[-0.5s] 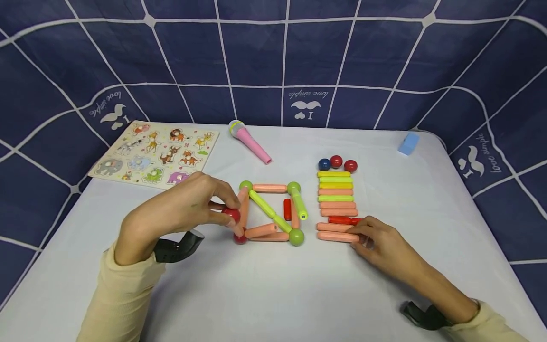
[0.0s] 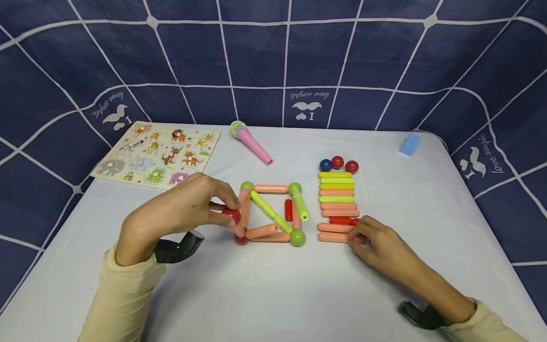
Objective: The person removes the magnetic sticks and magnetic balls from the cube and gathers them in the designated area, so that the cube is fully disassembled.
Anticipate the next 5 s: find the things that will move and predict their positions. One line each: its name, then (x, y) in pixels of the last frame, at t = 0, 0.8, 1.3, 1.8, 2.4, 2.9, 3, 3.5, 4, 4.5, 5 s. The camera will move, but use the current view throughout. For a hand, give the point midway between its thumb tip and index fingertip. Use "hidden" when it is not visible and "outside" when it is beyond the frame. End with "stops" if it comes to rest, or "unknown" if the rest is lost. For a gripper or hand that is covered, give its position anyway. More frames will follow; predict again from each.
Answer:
long yellow-green magnetic stick: (302, 208) (301, 206) (305, 196) (323, 228) (339, 248) stops
short yellow-green magnetic stick: (297, 196) (297, 196) (297, 196) (297, 196) (297, 196) (297, 196) (297, 196) (295, 194) (295, 188) (301, 177) (318, 217)
right hand: (349, 244) (298, 207) (302, 206) (327, 235) (346, 258) (333, 239) (325, 228) (291, 198) (290, 191) (297, 180) (319, 221)

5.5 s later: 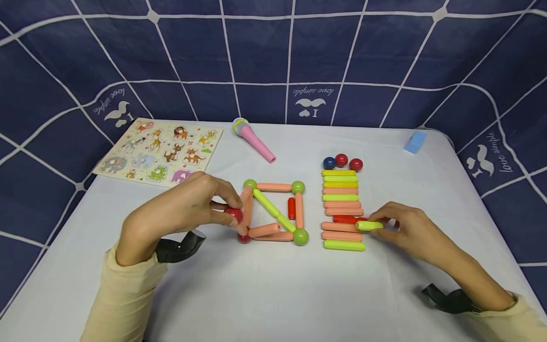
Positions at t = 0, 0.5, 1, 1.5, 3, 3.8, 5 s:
short yellow-green magnetic stick: (369, 226) (382, 213) (375, 215) stops
long pink magnetic stick: (264, 230) (264, 230) (264, 230) (264, 230) hidden (383, 201) (380, 200)
red magnetic ball: (233, 216) (234, 215) (234, 215) (233, 216) (233, 216) (239, 234) (297, 235)
long pink magnetic stick: (244, 199) (244, 199) (244, 199) (244, 199) (244, 199) (234, 220) (269, 246)
long pink magnetic stick: (241, 229) (241, 229) (241, 229) (241, 229) (241, 229) (248, 245) (292, 249)
short pink magnetic stick: (248, 190) (248, 190) (248, 190) (248, 190) (248, 190) (229, 210) (244, 254)
red magnetic ball: (244, 237) (244, 237) (244, 237) (244, 237) (244, 237) (251, 251) (291, 254)
long pink magnetic stick: (248, 211) (248, 211) (248, 211) (248, 211) (248, 211) hidden (263, 255)
magnetic stick frame with green balls: (273, 211) (273, 211) (273, 211) (273, 211) (274, 211) (262, 213) (261, 228)
left hand: (235, 224) (236, 224) (235, 224) (231, 186) (245, 184) (220, 207) (225, 267)
right hand: (371, 230) (385, 216) (372, 208) (303, 237) (278, 240) (371, 199) (368, 196)

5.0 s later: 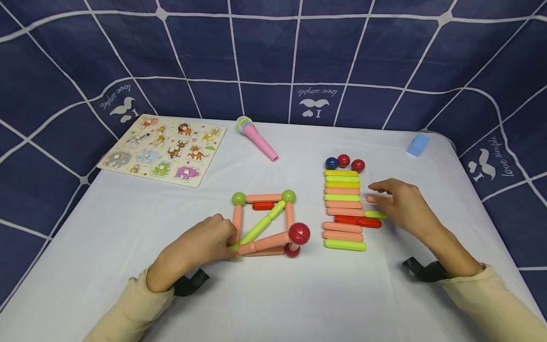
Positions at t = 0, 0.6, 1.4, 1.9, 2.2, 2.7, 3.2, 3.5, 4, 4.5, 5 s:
red magnetic ball: (299, 233) (299, 233) (297, 236) (323, 216) (361, 194) (374, 175) stops
long pink magnetic stick: (272, 242) (273, 240) (278, 241) (279, 239) (279, 240) (272, 243) (272, 243) (272, 243) (272, 243) (256, 247) hidden
left hand: (227, 262) (279, 244) (291, 253) (293, 253) (291, 253) (236, 253) (228, 257) (228, 259) (228, 258) (221, 257) (219, 256)
right hand: (369, 196) (300, 225) (288, 243) (317, 219) (358, 197) (373, 174) (372, 177) (372, 173) (290, 221) (258, 252) (256, 249)

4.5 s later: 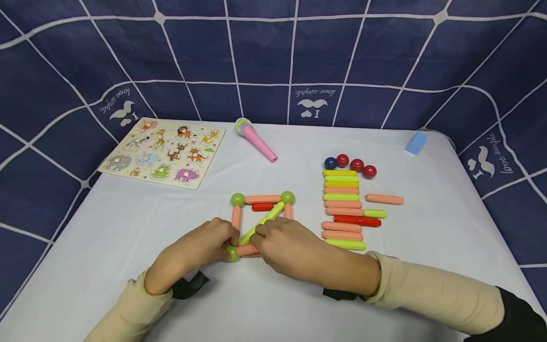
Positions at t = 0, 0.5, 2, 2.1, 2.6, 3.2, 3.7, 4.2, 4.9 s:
long pink magnetic stick: (256, 248) hidden (378, 187) stops
long pink magnetic stick: (294, 242) (294, 242) (294, 242) (294, 242) (294, 242) (294, 242) (295, 243) (297, 243) (319, 219)
right hand: (257, 253) (255, 250) (373, 186) (373, 186) (373, 185) (323, 227) (289, 256) (286, 257) (319, 229)

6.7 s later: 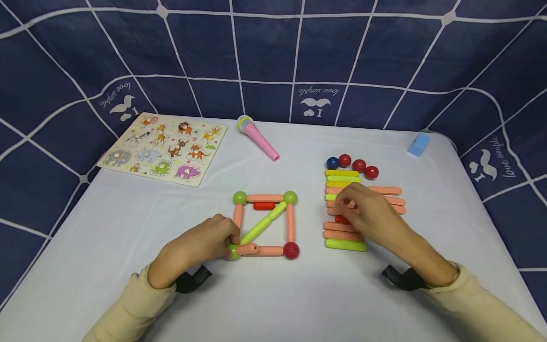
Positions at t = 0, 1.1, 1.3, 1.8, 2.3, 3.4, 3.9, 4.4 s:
short pink magnetic stick: (248, 250) (257, 256) (271, 252) (335, 208) (383, 183) stops
right hand: (336, 210) (251, 260) (265, 256) (339, 210) (388, 182) (285, 255) stops

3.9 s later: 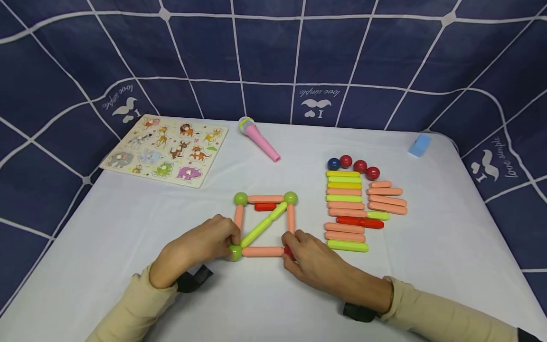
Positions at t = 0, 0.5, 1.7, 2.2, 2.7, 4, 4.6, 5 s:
red magnetic ball: (290, 252) hidden (392, 169) (388, 175) stops
long pink magnetic stick: (263, 252) (263, 252) (263, 252) (263, 252) (263, 252) (277, 263) (325, 260) (342, 261)
right hand: (281, 256) (284, 258) (390, 167) (389, 173) (375, 172) (267, 264) (317, 265) (340, 267)

